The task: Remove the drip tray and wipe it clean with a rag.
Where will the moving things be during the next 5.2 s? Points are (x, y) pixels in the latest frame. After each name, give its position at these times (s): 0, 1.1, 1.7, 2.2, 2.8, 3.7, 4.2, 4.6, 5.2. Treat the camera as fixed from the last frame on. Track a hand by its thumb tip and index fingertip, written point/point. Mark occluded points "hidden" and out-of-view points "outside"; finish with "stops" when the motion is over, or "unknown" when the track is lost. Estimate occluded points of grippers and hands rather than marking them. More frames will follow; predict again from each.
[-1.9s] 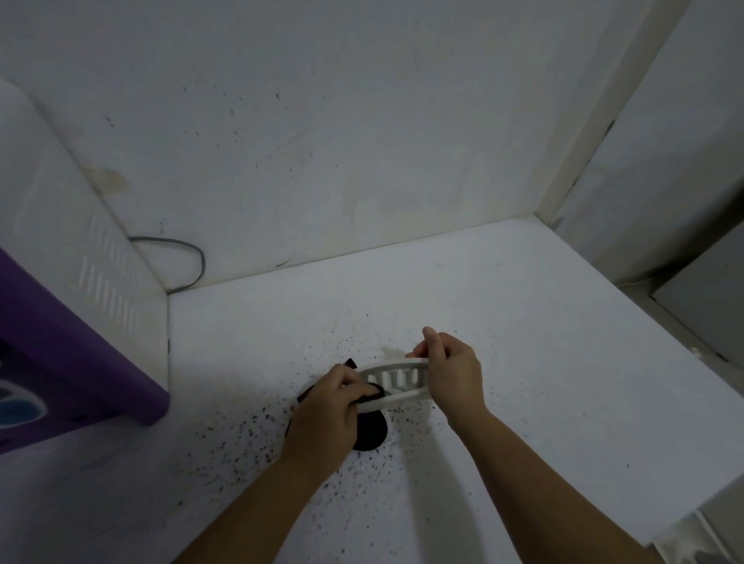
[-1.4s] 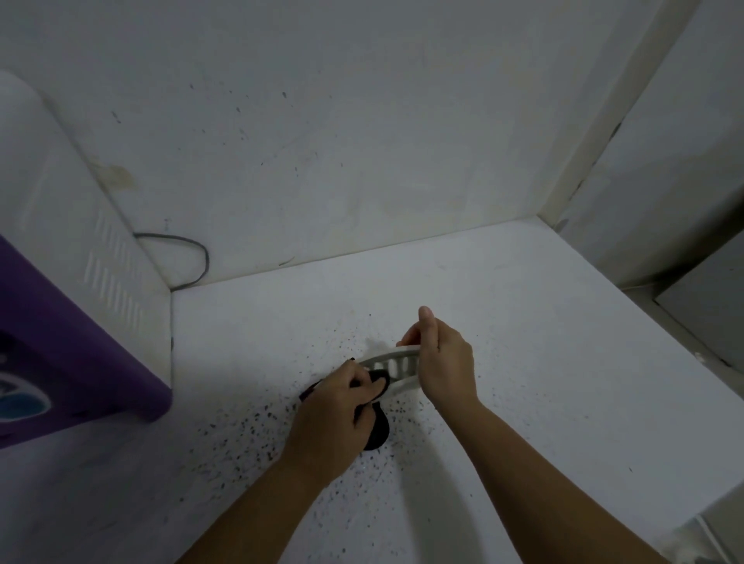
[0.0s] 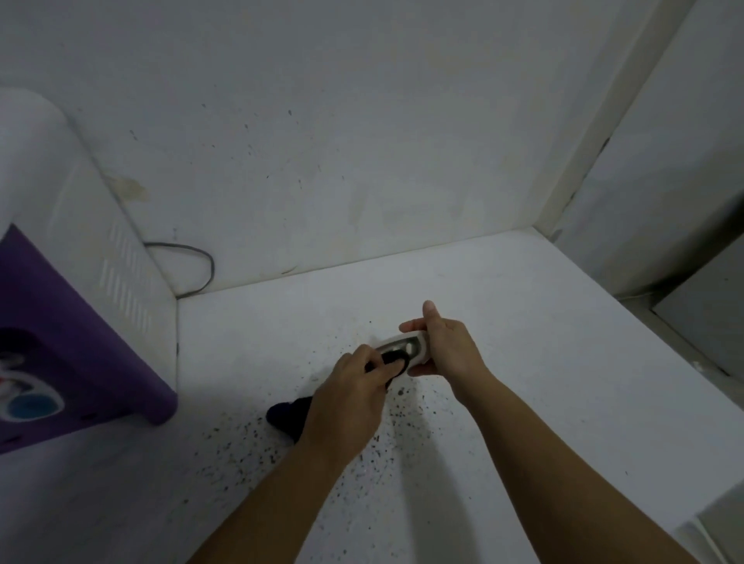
white slotted drip tray: (391, 348) (371, 338) (261, 349) (290, 368) (298, 374) (317, 381) (318, 380) (327, 380) (324, 380)
dark purple rag: (296, 414) (324, 443) (312, 440) (360, 353) (325, 387) (333, 379) (335, 387) (351, 386) (350, 405)
left hand: (385, 377)/(401, 352) (326, 371)/(327, 386) (204, 302)/(215, 289) (259, 316)/(268, 314) (272, 320)/(286, 340) (299, 317)/(292, 339) (294, 317)/(293, 337) (307, 313)/(299, 337) (301, 316)/(296, 340)
right hand: (425, 302)/(400, 331) (455, 297)/(427, 310) (338, 425)/(345, 429) (359, 322)/(358, 327) (310, 348)/(301, 342) (326, 331)/(318, 333) (330, 342)/(320, 336) (347, 350)/(337, 347) (351, 371)/(344, 375)

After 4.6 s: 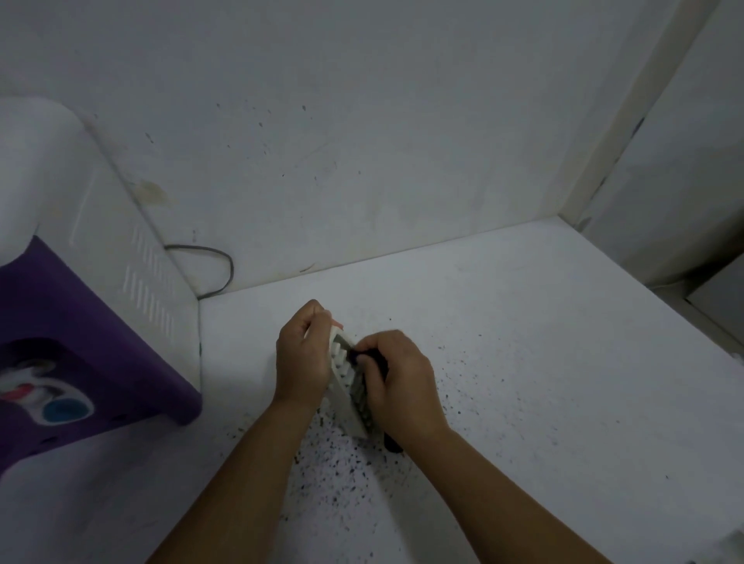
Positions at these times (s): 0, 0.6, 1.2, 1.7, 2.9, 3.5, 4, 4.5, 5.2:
white slotted drip tray: (350, 384) (347, 383) (345, 383) (338, 384) (326, 382) (314, 379) (322, 383) (335, 382) (339, 385)
dark purple rag: (374, 390) (373, 409) (374, 409) (380, 424) (353, 435) (336, 411) (347, 421) (357, 442) (375, 453)
left hand: (327, 315)/(320, 340) (322, 318)/(316, 343) (321, 317)/(315, 342) (306, 322)/(304, 346) (302, 330)/(309, 351) (301, 332)/(304, 351) (304, 327)/(307, 348) (308, 322)/(316, 345) (309, 319)/(322, 342)
right hand: (369, 352)/(358, 350) (373, 373)/(366, 377) (369, 368)/(362, 368) (375, 404)/(367, 402) (338, 387)/(336, 390) (322, 371)/(317, 372) (333, 383)/(328, 380) (350, 403)/(344, 404) (384, 412)/(377, 424)

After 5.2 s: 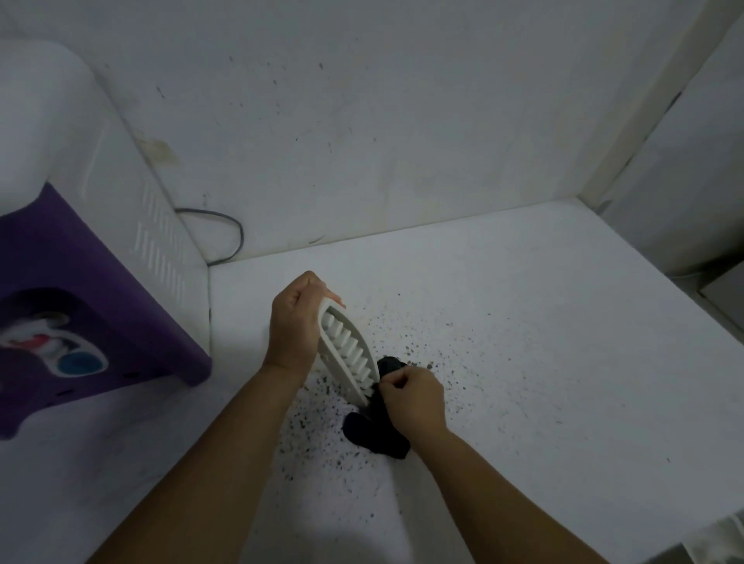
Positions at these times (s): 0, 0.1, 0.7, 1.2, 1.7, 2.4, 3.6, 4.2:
white slotted drip tray: (348, 352) (346, 351) (333, 350) (339, 345) (330, 343) (340, 349) (337, 342) (358, 305)
dark purple rag: (379, 421) (374, 415) (352, 363) (362, 388) (351, 362) (375, 406) (355, 398) (384, 406)
left hand: (319, 286)/(332, 309) (321, 288)/(329, 312) (324, 290)/(322, 311) (322, 284)/(326, 309) (316, 288)/(320, 309) (312, 288)/(315, 312) (318, 290)/(316, 312) (285, 269)/(299, 268)
right hand: (389, 383)/(382, 393) (382, 358)/(375, 365) (339, 312)/(336, 306) (361, 328)/(358, 322) (343, 314)/(337, 309) (381, 380)/(374, 377) (347, 353)/(343, 358) (434, 304)/(438, 302)

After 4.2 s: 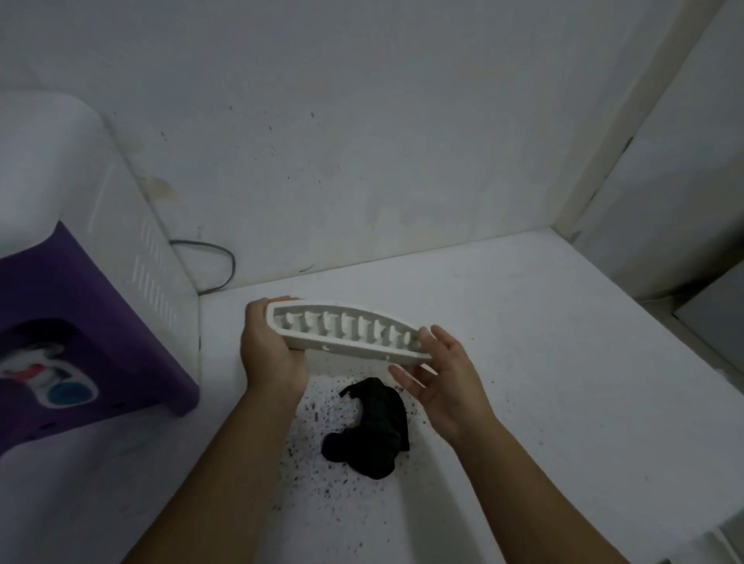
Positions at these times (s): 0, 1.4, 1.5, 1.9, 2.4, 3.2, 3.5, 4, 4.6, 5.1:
white slotted drip tray: (346, 331) (434, 346) (428, 346) (418, 347) (414, 345) (395, 354) (405, 348) (408, 346) (408, 340) (415, 345)
dark purple rag: (372, 430) (410, 401) (404, 405) (397, 402) (394, 400) (380, 428) (387, 405) (392, 407) (392, 412) (395, 425)
left hand: (277, 298)/(291, 297) (424, 319)/(428, 313) (412, 332)/(416, 326) (400, 330)/(399, 329) (400, 339)/(400, 324) (366, 380)/(372, 373) (387, 342)/(389, 334) (395, 349)/(398, 340) (395, 360)/(399, 351) (393, 384)/(397, 377)
right hand: (418, 330)/(422, 327) (439, 312)/(433, 294) (440, 311)/(435, 294) (431, 308)/(426, 291) (426, 307)/(419, 290) (409, 310)/(407, 291) (422, 307)/(420, 290) (416, 309)/(415, 291) (430, 307)/(426, 292) (443, 306)/(438, 291)

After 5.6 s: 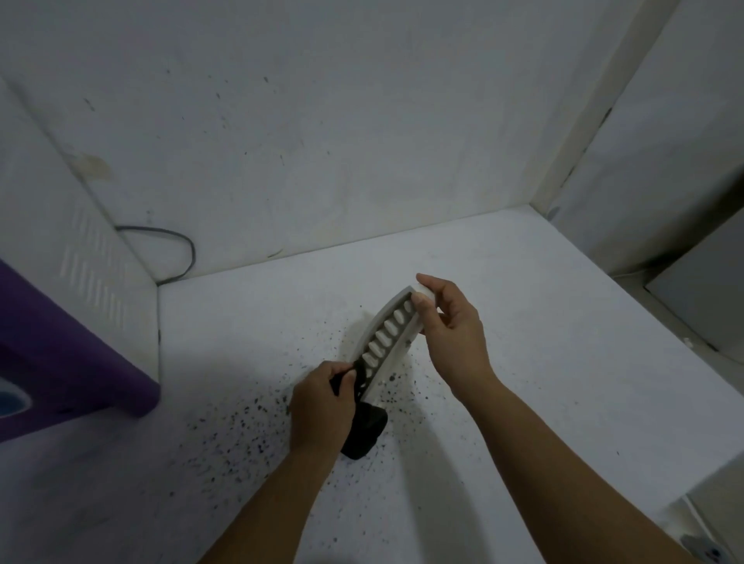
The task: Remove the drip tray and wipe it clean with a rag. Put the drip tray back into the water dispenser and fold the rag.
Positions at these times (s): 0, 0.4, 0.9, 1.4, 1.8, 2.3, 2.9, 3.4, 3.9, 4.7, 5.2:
white slotted drip tray: (385, 340) (376, 343) (403, 328) (394, 335) (354, 336) (326, 386) (296, 354) (218, 374) (119, 453) (27, 449) (17, 454)
dark purple rag: (362, 421) (356, 426) (384, 377) (378, 392) (330, 419) stops
left hand: (351, 371)/(351, 369) (336, 388)/(335, 391) (390, 302)/(392, 299) (382, 326)/(386, 322) (280, 387)/(276, 382) (271, 383)/(283, 362) (298, 374)/(296, 357) (197, 396)/(204, 366) (33, 497)/outside outside (24, 471)/(20, 467)
right hand: (418, 292)/(415, 277) (408, 293)/(405, 277) (404, 296)/(400, 278) (407, 300)/(403, 284) (367, 329)/(360, 275) (356, 404)/(327, 376) (347, 330)/(328, 282) (316, 379)/(305, 355) (202, 431)/(205, 413) (123, 419)/(105, 420) (124, 415)/(112, 413)

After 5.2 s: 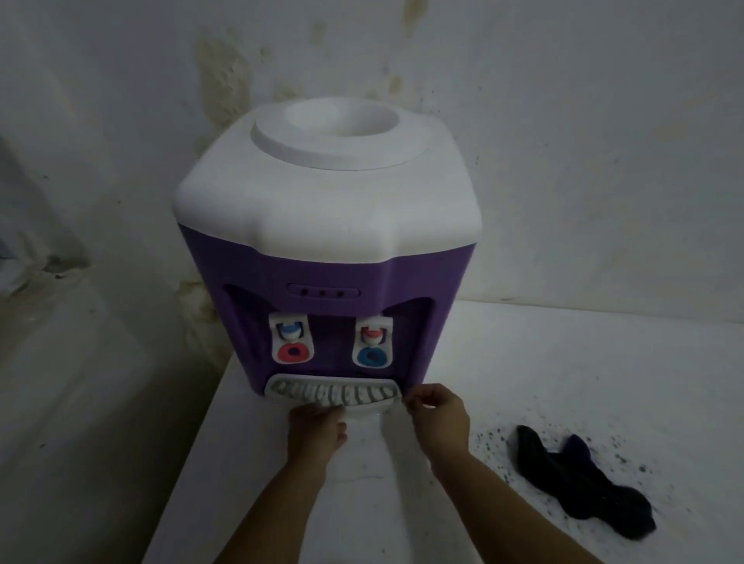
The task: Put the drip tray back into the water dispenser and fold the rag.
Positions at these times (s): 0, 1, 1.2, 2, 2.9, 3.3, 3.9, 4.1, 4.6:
white slotted drip tray: (332, 394) (359, 396) stops
dark purple rag: (584, 484) (631, 473) (686, 439) outside outside outside outside outside outside
left hand: (344, 411)/(337, 406) (590, 433)/(587, 421) (633, 398)/(653, 396) (697, 414)/(705, 427) outside outside outside outside outside/(737, 372)
right hand: (413, 398)/(409, 393) (642, 451)/(661, 446) (706, 416)/(739, 421) outside outside outside outside outside outside

